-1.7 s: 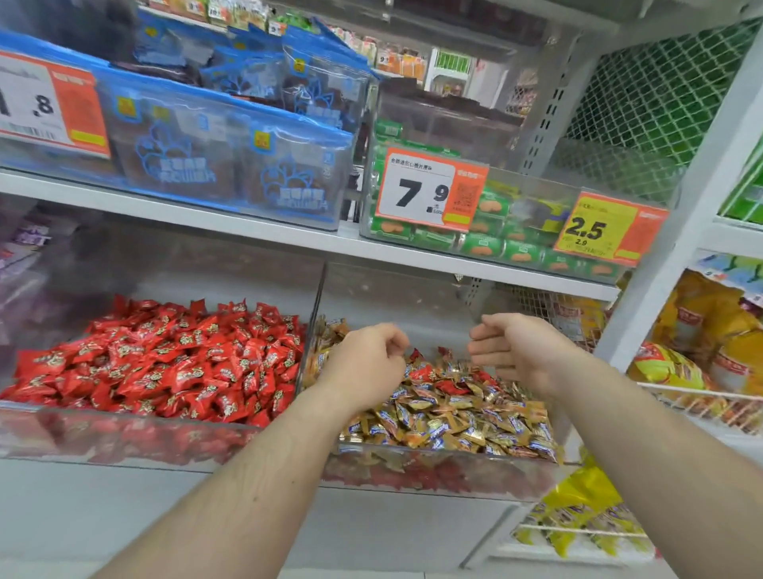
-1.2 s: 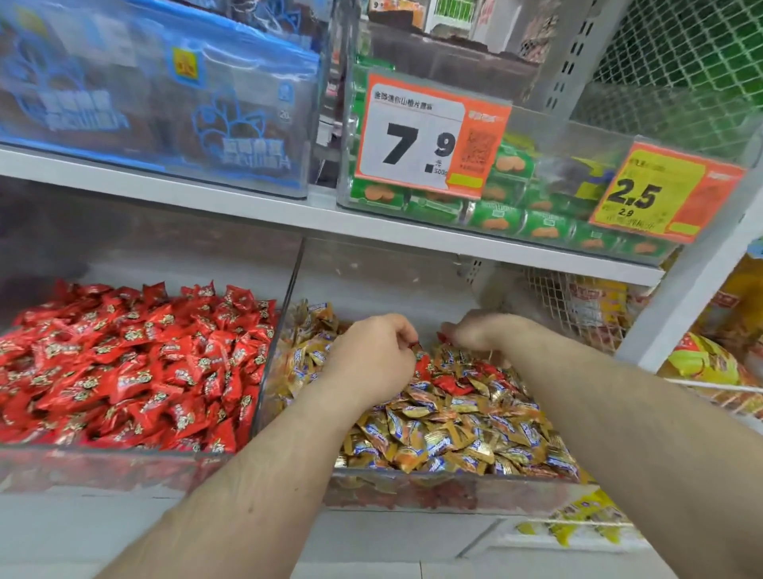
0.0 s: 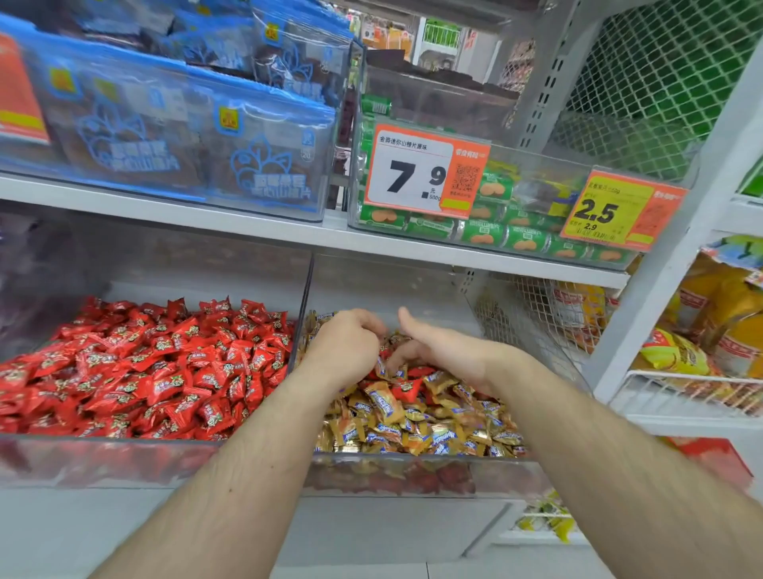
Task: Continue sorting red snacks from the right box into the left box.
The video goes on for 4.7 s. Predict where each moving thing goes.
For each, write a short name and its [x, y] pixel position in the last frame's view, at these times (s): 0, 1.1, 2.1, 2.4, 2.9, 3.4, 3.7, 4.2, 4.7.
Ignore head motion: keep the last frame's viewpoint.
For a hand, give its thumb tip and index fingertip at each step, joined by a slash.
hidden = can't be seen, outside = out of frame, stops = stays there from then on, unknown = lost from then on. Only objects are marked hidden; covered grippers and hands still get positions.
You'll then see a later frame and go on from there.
bunch of red wrapped candies: hidden hidden hidden hidden [453, 378] [448, 339] [311, 345] [206, 348] hidden
bunch of red wrapped candies: hidden [377, 343] [383, 346] [374, 340] [358, 328] [337, 313] [238, 320] [83, 330] hidden
left hand: [360, 341]/[389, 335] [379, 340]/[391, 344] [387, 350]/[405, 352] [436, 402]/[417, 393] [411, 392]/[393, 382] [375, 308]/[337, 320] [213, 297]/[200, 313] [130, 324]/[107, 333] [79, 317]/[67, 305]
right hand: [398, 303]/[383, 376] [482, 352]/[478, 322] [492, 352]/[479, 341] [450, 372]/[448, 372] [458, 379]/[454, 379] [441, 322]/[437, 329] [301, 323]/[293, 335] [183, 329]/[180, 326] [140, 314]/[137, 336]

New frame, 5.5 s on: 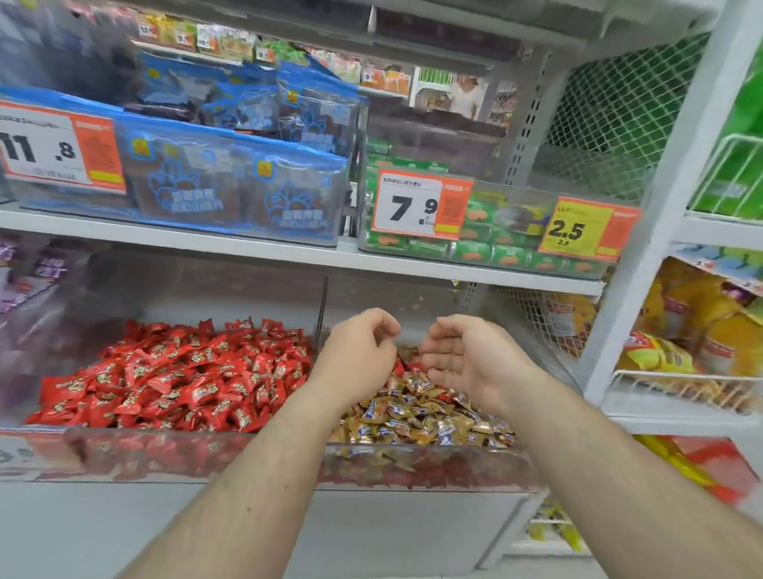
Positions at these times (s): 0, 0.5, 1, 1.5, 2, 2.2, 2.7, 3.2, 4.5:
bunch of red wrapped candies: hidden hidden [411, 380] [438, 392] [494, 351] [510, 365] hidden hidden [404, 366]
bunch of red wrapped candies: hidden hidden hidden hidden hidden hidden [398, 332] hidden [267, 333]
left hand: [387, 335]/[400, 331] [363, 354]/[394, 337] [385, 382]/[394, 374] [413, 395]/[412, 389] [387, 342]/[397, 330] [403, 369]/[391, 351] [420, 334]/[399, 340] [426, 383]/[422, 377] [287, 343]/[271, 342]
right hand: [436, 323]/[426, 336] [405, 365]/[373, 347] [412, 398]/[397, 380] [442, 400]/[414, 386] [478, 354]/[469, 343] [507, 353]/[500, 342] [473, 368]/[453, 363] [479, 377]/[472, 381] [396, 364]/[392, 359]

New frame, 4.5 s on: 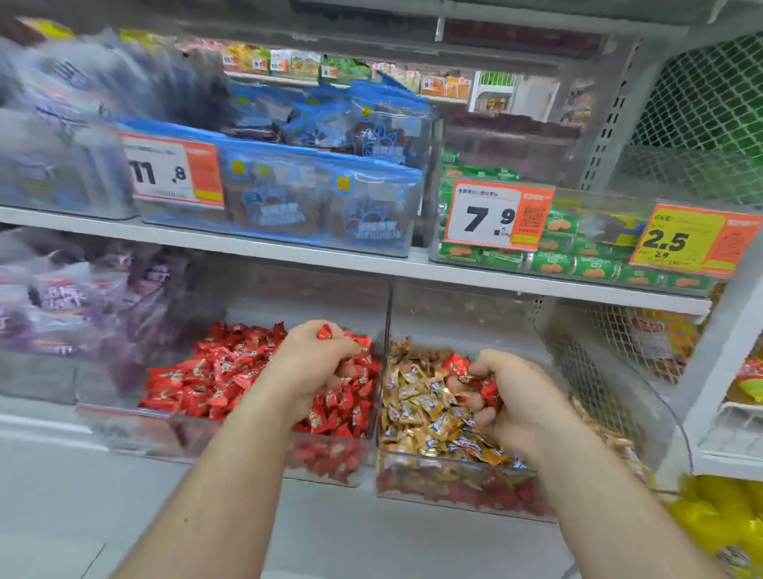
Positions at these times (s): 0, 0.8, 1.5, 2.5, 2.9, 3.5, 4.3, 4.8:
handful of gold wrapped candies: hidden hidden [537, 456] [533, 408] [554, 395] [551, 385] hidden hidden
left hand: [359, 349]/[345, 348] [325, 344]/[333, 326] [506, 452]/[487, 429] [523, 445]/[494, 475] [481, 385]/[480, 402] [516, 406]/[484, 405] [459, 365]/[466, 349] [444, 413]/[470, 392]
right hand: [467, 378]/[462, 372] [367, 320]/[359, 335] [519, 411]/[525, 476] [482, 407]/[495, 486] [545, 324]/[538, 378] [518, 370]/[532, 412] [561, 373]/[564, 389] [571, 445]/[578, 443]

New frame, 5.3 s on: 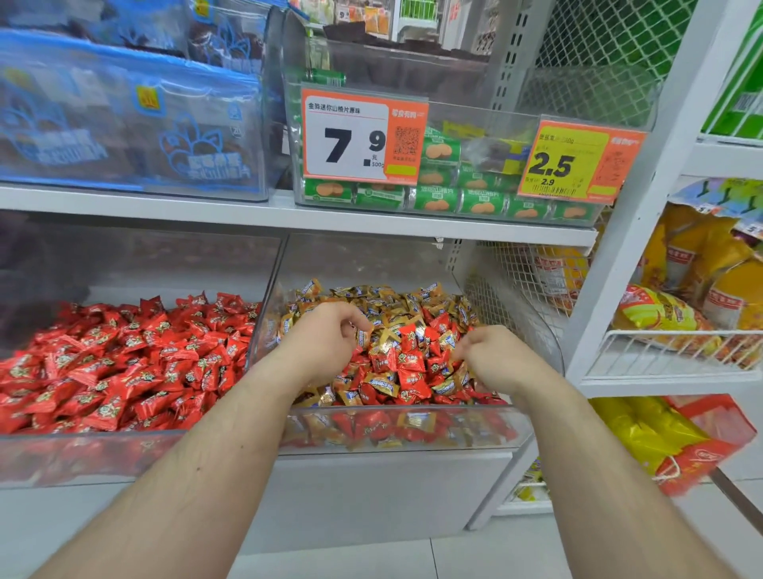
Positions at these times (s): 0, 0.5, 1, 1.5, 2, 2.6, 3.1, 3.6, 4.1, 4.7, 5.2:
bunch of red wrapped candies: [412, 376] [404, 363] [429, 342] [445, 348] [387, 342] hidden hidden hidden hidden hidden hidden
bunch of red wrapped candies: hidden [382, 362] [357, 346] [325, 325] [285, 299] hidden hidden hidden hidden hidden hidden
left hand: [340, 332]/[368, 329] [388, 378]/[380, 364] [342, 337]/[359, 346] [360, 360]/[344, 365] [277, 284]/[279, 304] [120, 325]/[128, 321] [197, 300]/[212, 296] [382, 359]/[398, 359] [403, 382]/[400, 367] [347, 351]/[360, 318] [378, 391]/[358, 383]
right hand: [468, 356]/[460, 366] [394, 383]/[398, 352] [420, 349]/[418, 329] [427, 331]/[422, 328] [366, 328]/[353, 320] [147, 297]/[139, 323] [307, 277]/[292, 290] [466, 339]/[457, 343] [437, 389]/[444, 382] [459, 350]/[465, 345] [419, 355]/[432, 357]

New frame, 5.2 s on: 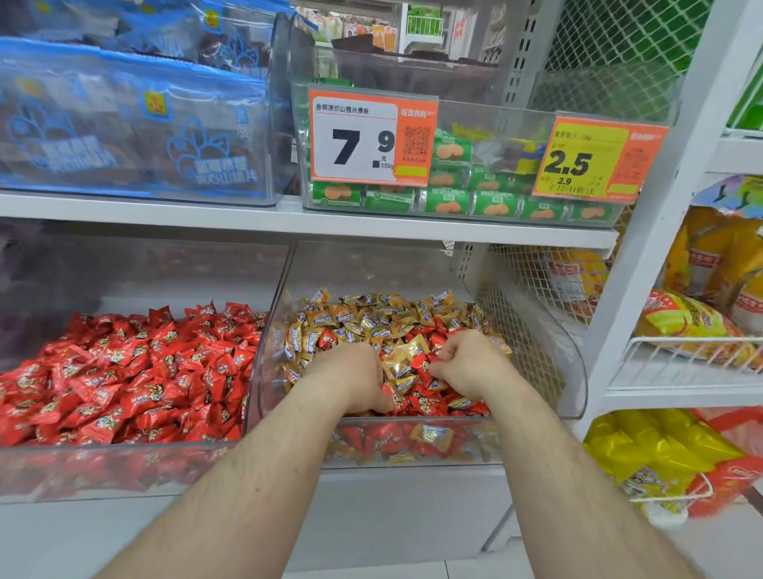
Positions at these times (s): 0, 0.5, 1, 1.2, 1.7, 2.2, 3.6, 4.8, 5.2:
bunch of red wrapped candies: hidden hidden hidden hidden [206, 301] [93, 318] hidden hidden hidden
bunch of red wrapped candies: [434, 362] [463, 364] [422, 363] [445, 368] [322, 368] [140, 351] hidden hidden hidden
left hand: [389, 403]/[368, 394] [376, 367]/[395, 373] [388, 412]/[379, 407] [398, 339]/[388, 354] [198, 277]/[199, 294] [78, 322]/[84, 326] [162, 333]/[199, 313] [368, 346]/[379, 346] [346, 324]/[357, 307]
right hand: [431, 364]/[445, 366] [472, 342]/[451, 333] [420, 377]/[435, 372] [428, 347]/[433, 352] [296, 334]/[288, 352] [106, 322]/[107, 335] [197, 336]/[184, 331] [429, 308]/[450, 325] [385, 335]/[401, 328]

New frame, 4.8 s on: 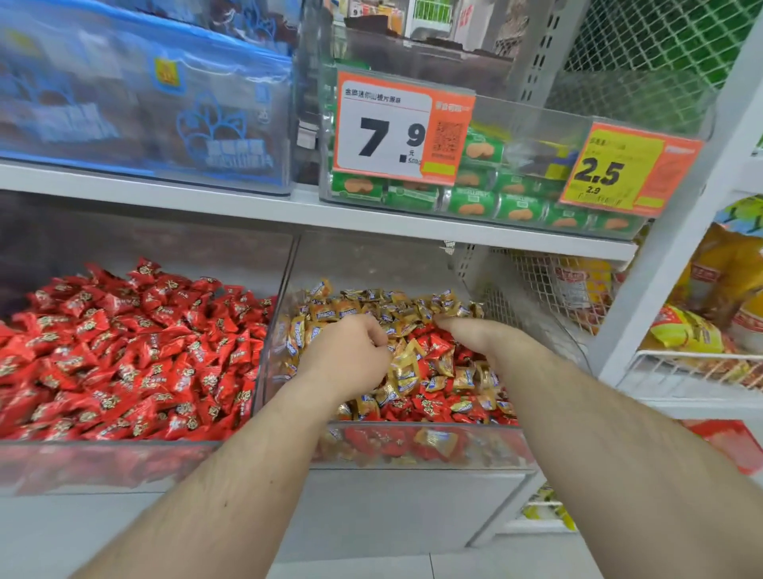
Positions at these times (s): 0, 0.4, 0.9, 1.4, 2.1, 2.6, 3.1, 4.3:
bunch of red wrapped candies: hidden hidden hidden hidden [420, 405] [468, 373] [430, 359] [301, 355]
bunch of red wrapped candies: hidden hidden hidden hidden hidden hidden [369, 345] [190, 319]
left hand: [375, 345]/[387, 346] [355, 321]/[365, 304] [357, 353]/[376, 355] [352, 412]/[362, 379] [405, 414]/[349, 406] [360, 404]/[366, 397] [349, 324]/[374, 332] [213, 292]/[204, 295]
right hand: [436, 308]/[454, 326] [391, 335]/[407, 327] [469, 338]/[461, 345] [427, 423]/[453, 415] [411, 394]/[431, 399] [468, 353]/[465, 364] [396, 356]/[416, 366] [283, 315]/[273, 329]

